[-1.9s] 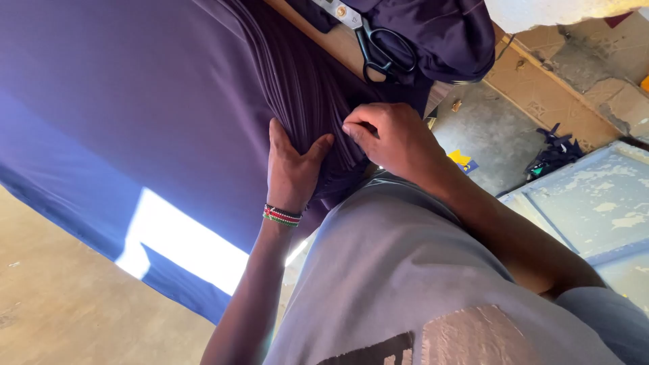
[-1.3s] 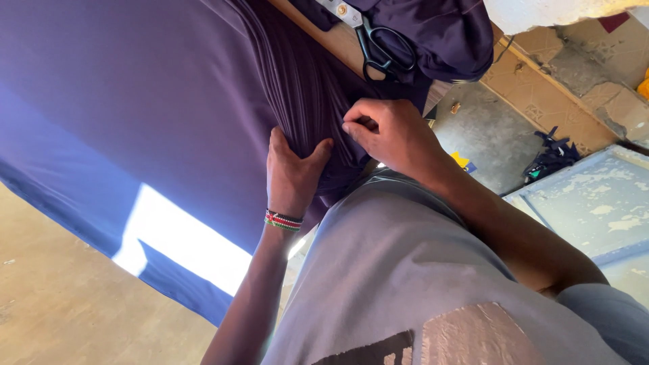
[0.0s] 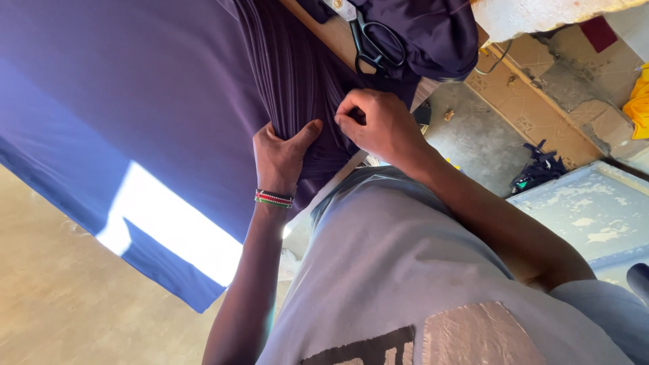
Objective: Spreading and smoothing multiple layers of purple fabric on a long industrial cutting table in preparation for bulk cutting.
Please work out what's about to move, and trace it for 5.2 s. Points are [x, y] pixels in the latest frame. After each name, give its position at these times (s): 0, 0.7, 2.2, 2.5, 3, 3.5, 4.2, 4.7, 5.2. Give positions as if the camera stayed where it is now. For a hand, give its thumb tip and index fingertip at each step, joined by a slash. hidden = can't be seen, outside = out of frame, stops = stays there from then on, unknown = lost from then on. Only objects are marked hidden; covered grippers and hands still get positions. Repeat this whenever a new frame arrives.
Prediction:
layered purple fabric stack: [174, 112] [183, 111] [160, 123] stops
left hand: [327, 119]/[309, 137] [317, 121]/[304, 146] [311, 120]/[296, 142] [310, 120]/[298, 141] [316, 117]/[302, 138] [317, 114]/[302, 134] stops
right hand: [339, 118]/[340, 113] [350, 124]/[343, 117] [333, 119]/[326, 113] [323, 114]/[326, 113] [337, 116]/[339, 101] [334, 118]/[335, 111] [338, 120]/[335, 114] [334, 117]/[331, 110] [332, 118]/[327, 109]

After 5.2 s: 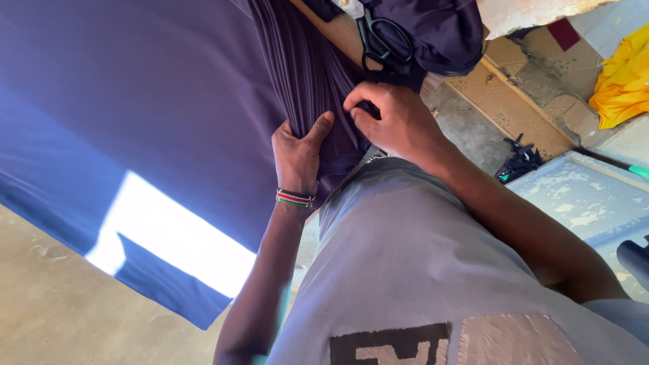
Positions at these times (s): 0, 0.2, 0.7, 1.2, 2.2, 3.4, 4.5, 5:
layered purple fabric stack: [177, 120] [177, 119] [177, 119] [173, 122] [176, 124] [172, 128] [165, 139] [162, 141]
left hand: [340, 107]/[326, 129] [340, 107]/[327, 130] [334, 109]/[322, 131] [334, 106]/[323, 132] [335, 109]/[326, 128] [328, 111]/[319, 133] [328, 115]/[320, 134] [333, 112]/[325, 129]
right hand: [352, 112]/[345, 104] [347, 111]/[346, 105] [345, 114]/[343, 108] [340, 114]/[340, 109] [332, 114]/[339, 109] [346, 113]/[345, 109] [342, 113]/[342, 108] [335, 115]/[343, 109]

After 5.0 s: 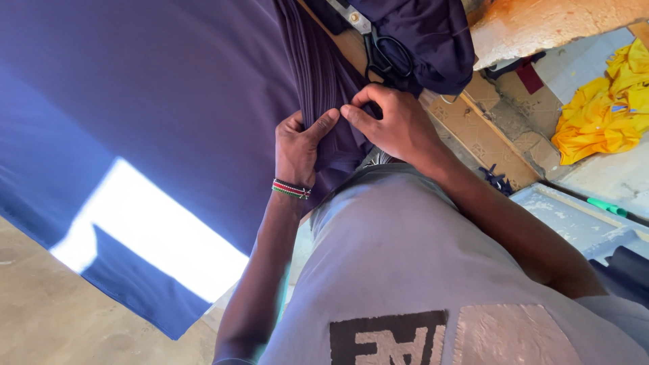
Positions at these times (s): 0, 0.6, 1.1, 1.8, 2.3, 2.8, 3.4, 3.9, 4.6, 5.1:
left hand: [342, 108]/[332, 124] [337, 110]/[330, 122] [332, 107]/[327, 125] [340, 105]/[332, 126] [338, 107]/[330, 127] [328, 111]/[323, 130] [328, 112]/[324, 129] [334, 110]/[330, 126] [336, 111]/[326, 121] [327, 112]/[326, 125]
right hand: [345, 110]/[351, 107] [337, 111]/[348, 107] [356, 114]/[351, 103] [359, 113]/[351, 104] [362, 117]/[354, 106] [358, 117]/[357, 99] [360, 119]/[358, 103] [340, 119]/[347, 113] [351, 113]/[350, 114] [369, 115]/[356, 112]

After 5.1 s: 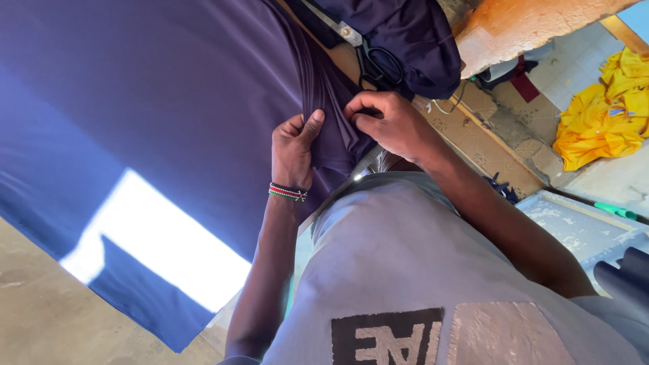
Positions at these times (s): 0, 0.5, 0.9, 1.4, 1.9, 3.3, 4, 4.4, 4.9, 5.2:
left hand: [320, 117]/[320, 129] [323, 116]/[320, 129] [324, 115]/[320, 130] [333, 116]/[324, 128] [342, 118]/[330, 124] [321, 112]/[324, 122] [331, 117]/[330, 120] stops
right hand: [358, 116]/[346, 114] [353, 120]/[347, 105] [342, 117]/[340, 114] [340, 113]/[339, 113] [343, 115]/[340, 117] [341, 113]/[336, 120] [328, 110]/[334, 122] [355, 116]/[352, 95] [347, 109]/[343, 116] [355, 113]/[352, 96]

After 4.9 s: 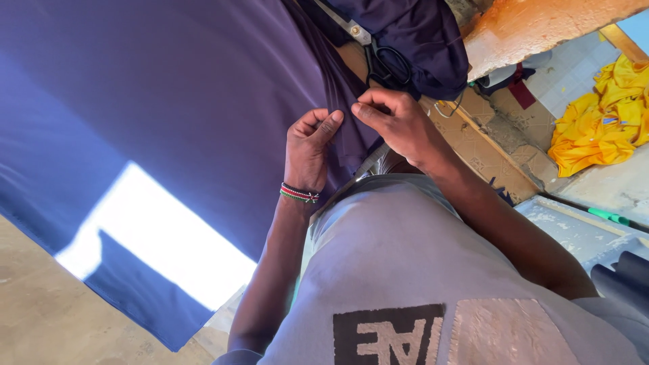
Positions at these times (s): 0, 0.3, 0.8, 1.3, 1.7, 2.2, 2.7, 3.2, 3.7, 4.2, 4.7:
layered purple fabric stack: [180, 120] [181, 117] [179, 119] [177, 119] [179, 117] [180, 113] [146, 125] [97, 112] [182, 106] [194, 115] [196, 116]
left hand: [339, 113]/[339, 117] [336, 111]/[339, 117] [351, 117]/[344, 119] [344, 112]/[344, 114] [350, 115]/[344, 118] [347, 105]/[349, 111] [402, 142]/[406, 127] [297, 144]/[304, 127] [377, 145]/[321, 114] [361, 139]/[326, 111] [358, 141]/[322, 114]
right hand: [357, 105]/[353, 113] [366, 110]/[363, 93] [351, 110]/[353, 113] [366, 116]/[355, 107] [357, 105]/[360, 117] [371, 108]/[369, 92] [390, 97]/[392, 91] [381, 106]/[384, 92] [336, 132]/[353, 92] [390, 82]/[369, 93] [386, 104]/[377, 93]

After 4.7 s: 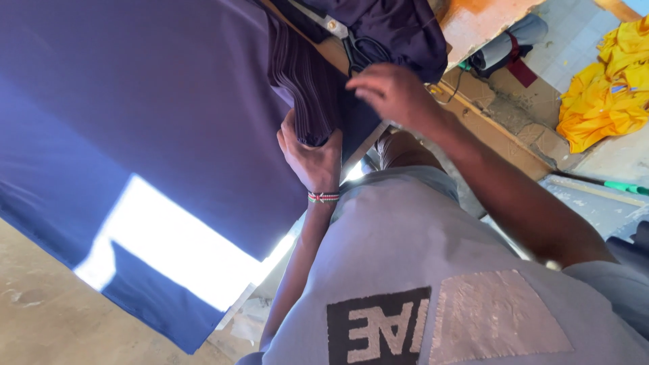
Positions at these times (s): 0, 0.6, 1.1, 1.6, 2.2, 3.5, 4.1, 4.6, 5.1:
layered purple fabric stack: [172, 124] [163, 128] [129, 168] [113, 158] [116, 152] [76, 224] [75, 222] [97, 213] [110, 196]
wooden cutting table: [287, 241] [287, 241] [287, 241] [287, 241] [297, 217] [299, 222] [296, 225] [300, 221] [307, 222]
left hand: [332, 133]/[295, 111] [392, 145]/[365, 99] [390, 145]/[360, 109] [163, 290]/[144, 303] [173, 309]/[174, 310] [174, 360]/[167, 342] [174, 361]/[168, 341] [178, 357]/[170, 338] [170, 361]/[165, 336]
right hand: [358, 95]/[347, 85] [373, 108]/[362, 92] [365, 75]/[344, 67] [304, 128]/[285, 109] [311, 124]/[296, 110] [321, 199]/[342, 177] [316, 205]/[335, 183] [327, 196]/[334, 184] [336, 189]/[344, 178]

